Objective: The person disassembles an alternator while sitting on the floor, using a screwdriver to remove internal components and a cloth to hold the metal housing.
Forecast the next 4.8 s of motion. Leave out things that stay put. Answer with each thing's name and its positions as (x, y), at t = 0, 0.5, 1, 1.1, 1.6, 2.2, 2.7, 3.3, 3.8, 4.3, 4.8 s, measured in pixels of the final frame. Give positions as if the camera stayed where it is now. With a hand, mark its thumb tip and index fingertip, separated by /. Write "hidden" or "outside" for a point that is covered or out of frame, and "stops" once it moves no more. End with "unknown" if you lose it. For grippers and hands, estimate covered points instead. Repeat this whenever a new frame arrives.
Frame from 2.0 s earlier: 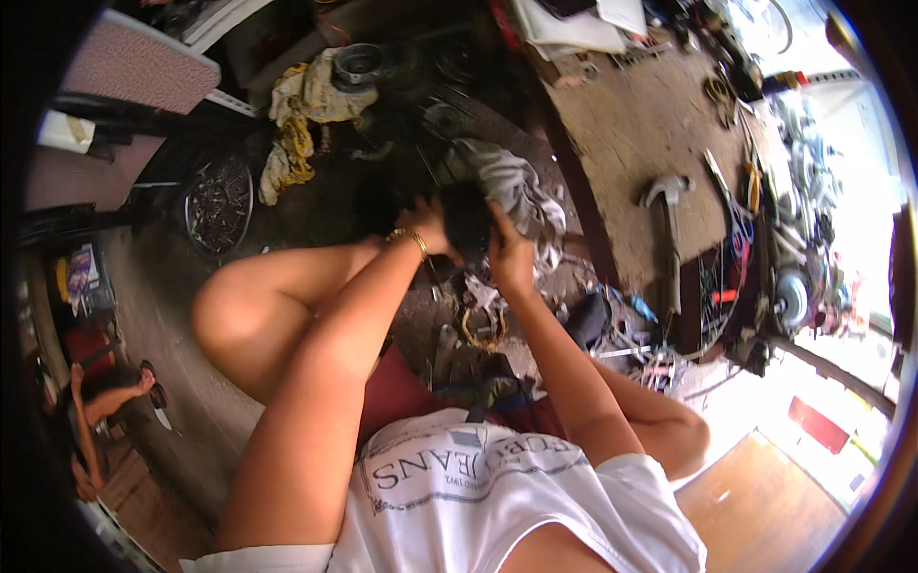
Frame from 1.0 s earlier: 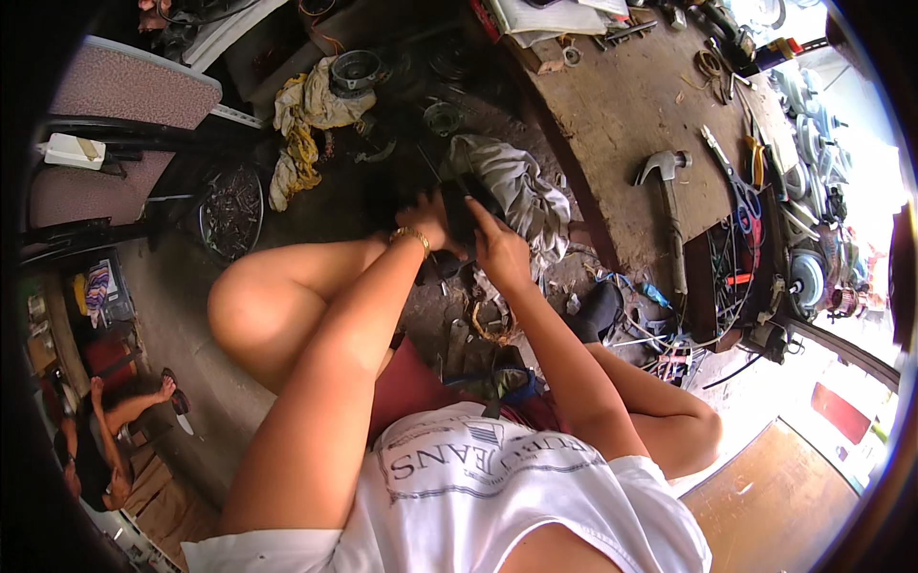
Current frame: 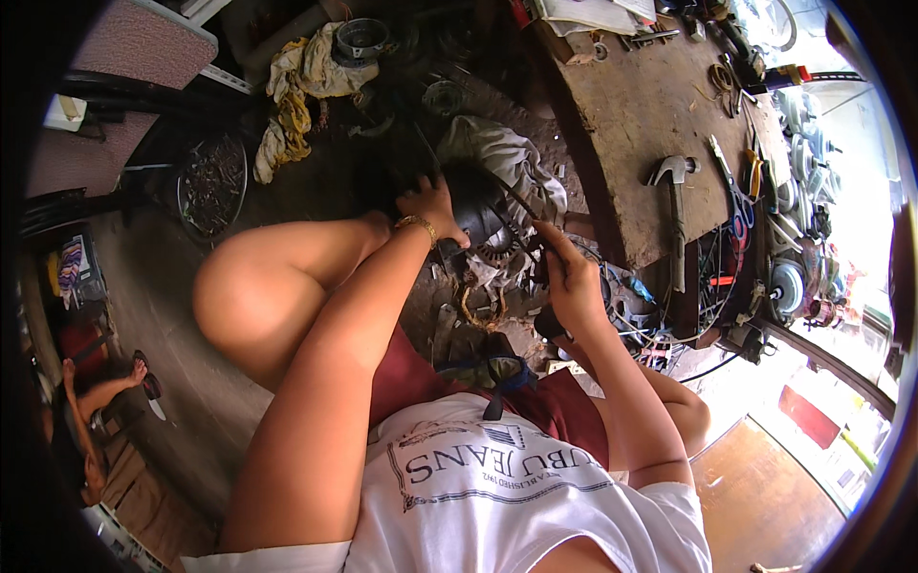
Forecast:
hacksaw with black handle: (516, 215) (522, 207) (526, 217) (509, 182) (507, 174) (503, 171) (505, 170) (505, 181) (488, 186) stops
right hand: (543, 246)/(535, 215) (553, 247)/(544, 216) (554, 255)/(547, 228) (536, 226)/(532, 200) (538, 227)/(536, 202) (519, 214)/(515, 186) (517, 213)/(513, 187) (525, 223)/(516, 195) (519, 238)/(510, 212) (524, 231)/(519, 206) (523, 230)/(517, 203)

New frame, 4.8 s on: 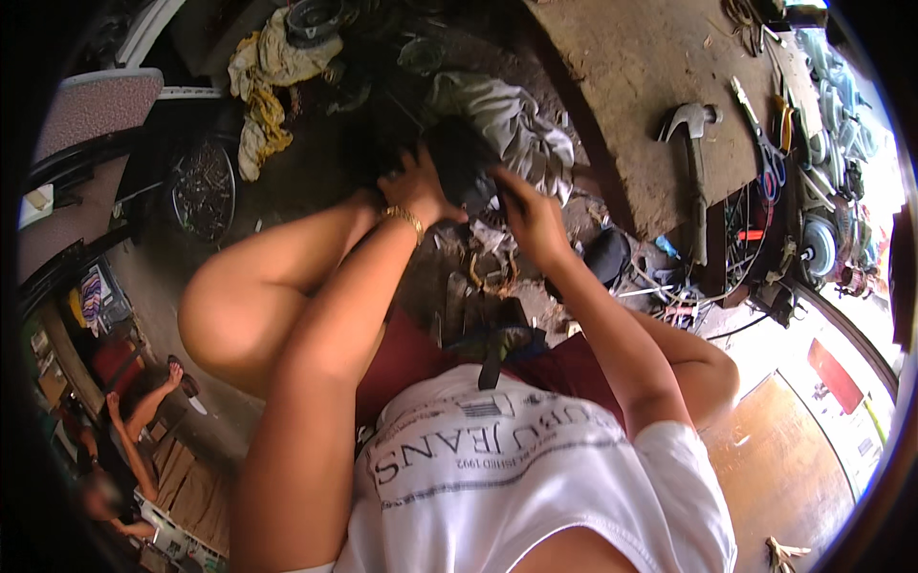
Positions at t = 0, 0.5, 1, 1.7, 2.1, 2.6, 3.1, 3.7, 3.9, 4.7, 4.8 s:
hacksaw with black handle: (473, 152) (479, 155) (467, 151) (516, 190) (518, 186) (519, 192) (527, 196) (518, 187) (476, 153) (501, 172) (466, 148)
right hand: (513, 197)/(502, 169) (515, 199)/(504, 171) (506, 197)/(492, 169) (549, 238)/(534, 211) (552, 239)/(537, 211) (555, 243)/(540, 219) (558, 247)/(544, 222) (544, 231)/(532, 207) (510, 197)/(500, 173) (525, 215)/(515, 193) (495, 183)/(484, 160)

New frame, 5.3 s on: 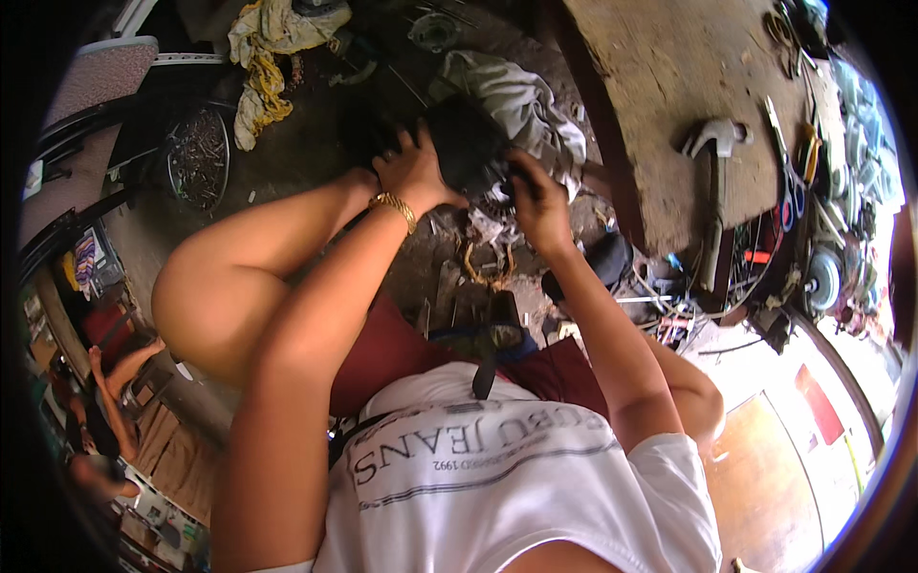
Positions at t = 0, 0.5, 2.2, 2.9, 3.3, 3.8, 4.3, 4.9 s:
hacksaw with black handle: (491, 140) (472, 134) (516, 185) (459, 129) (474, 132) (454, 122) (453, 123) (489, 171)
right hand: (510, 186)/(497, 162) (494, 177)/(484, 150) (546, 241)/(537, 218) (484, 172)/(474, 149) (501, 169)/(495, 147) (481, 159)/(468, 136) (482, 162)/(474, 142) (526, 220)/(516, 197)

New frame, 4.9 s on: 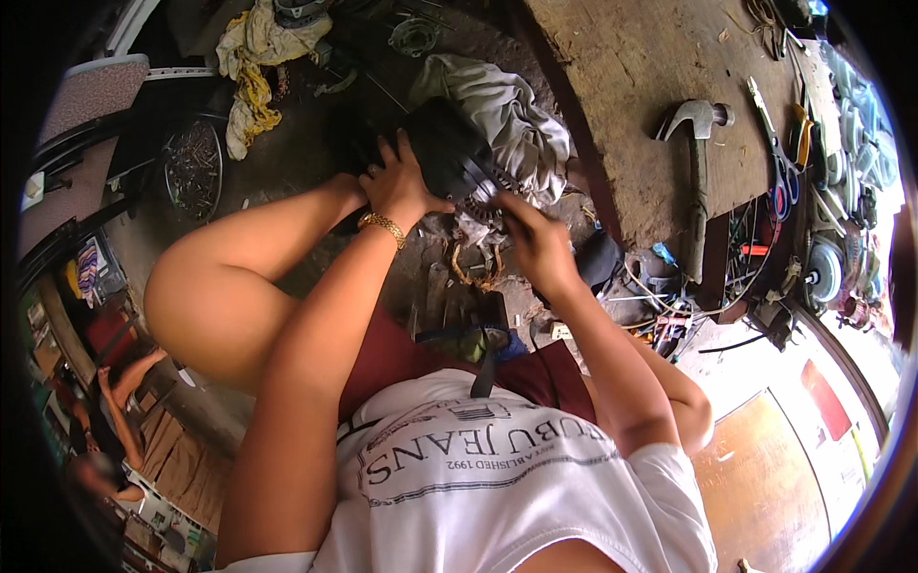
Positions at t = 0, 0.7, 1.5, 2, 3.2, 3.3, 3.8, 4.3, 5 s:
hacksaw with black handle: (476, 175) (488, 178) (488, 186) (506, 194) (540, 179) (533, 176) (539, 183) stops
black electric motor housing: (449, 153) (452, 153) (447, 152) (446, 151) (429, 163) (430, 161) (429, 156) (415, 147) (426, 144)
left hand: (445, 211)/(397, 133) (446, 209)/(399, 128) (445, 212)/(395, 133) (444, 213)/(396, 133) (399, 190)/(393, 181) (393, 187)/(390, 180) (380, 179)/(376, 178) (365, 168)/(365, 175) (390, 163)/(382, 157)
right hand: (513, 224)/(503, 201) (522, 220)/(512, 199) (527, 239)/(513, 217) (541, 251)/(530, 231) (558, 256)/(555, 224) (560, 255)/(546, 224) (514, 235)/(513, 219) (446, 216)/(454, 201) (578, 241)/(581, 230)

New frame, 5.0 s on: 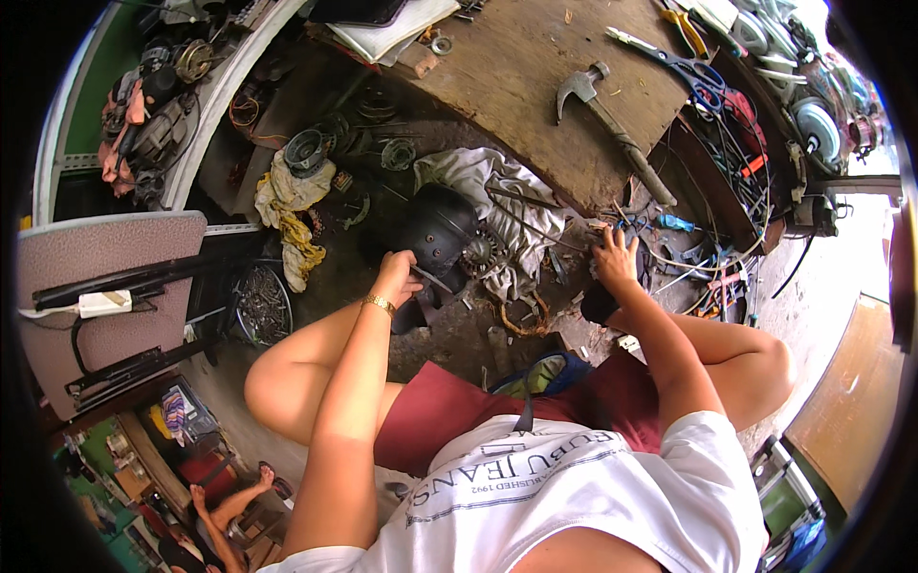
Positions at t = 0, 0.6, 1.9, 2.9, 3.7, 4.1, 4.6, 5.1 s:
hacksaw with black handle: (542, 221) (532, 241) (446, 216) (437, 211) (427, 183) (423, 189) (423, 193) (433, 185)
black electric motor housing: (438, 235) (441, 231) (446, 227) (446, 227) (452, 221) (456, 229) stops
left hand: (415, 259)/(410, 259) (407, 244)/(396, 242) (446, 260)/(397, 221) (454, 268)/(402, 227) (448, 266)/(402, 219) (461, 268)/(408, 223) stops
right hand: (600, 258)/(599, 248) (594, 303)/(597, 280) (494, 227)/(477, 203) (482, 217)/(466, 199) (453, 204)/(443, 185) (456, 208)/(441, 191) (451, 207)/(438, 189) (462, 203)/(446, 184)

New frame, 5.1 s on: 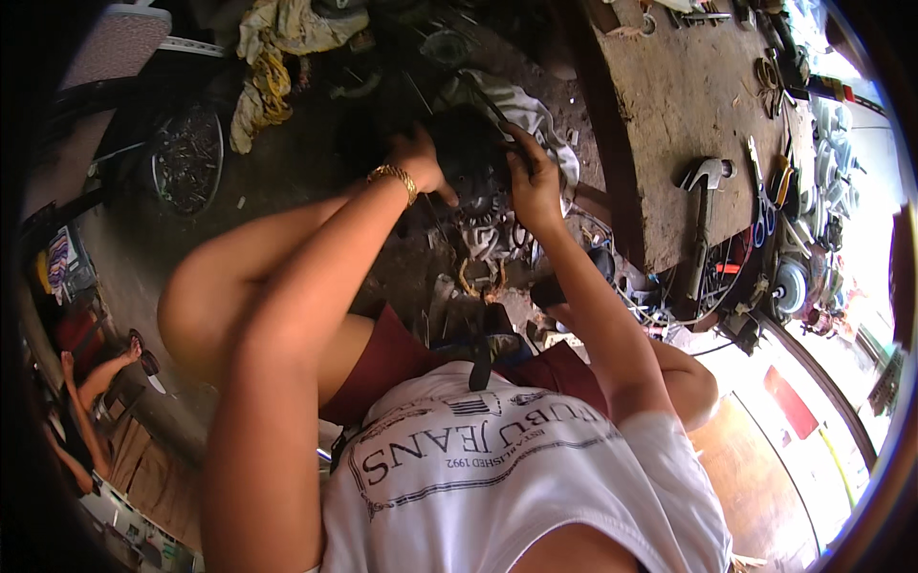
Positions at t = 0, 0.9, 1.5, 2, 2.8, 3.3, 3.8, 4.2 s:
hacksaw with black handle: (493, 123) (505, 172) (462, 121) (490, 125) (520, 195) (526, 201) (524, 200) (519, 191)
black electric motor housing: (468, 166) (466, 163) (456, 164) stops
left hand: (452, 206)/(406, 125) (448, 212)/(404, 127) (445, 212)/(405, 128) (438, 210)/(402, 123) (438, 219)/(397, 133) (443, 222)/(397, 134) (432, 210)/(394, 124) (440, 216)/(399, 132)
right hand: (508, 158)/(503, 128) (527, 202)/(519, 175) (485, 154)/(477, 128) (514, 168)/(510, 143) (550, 243)/(537, 211) (563, 262)/(553, 238) (560, 247)/(546, 218) (555, 243)/(542, 216)

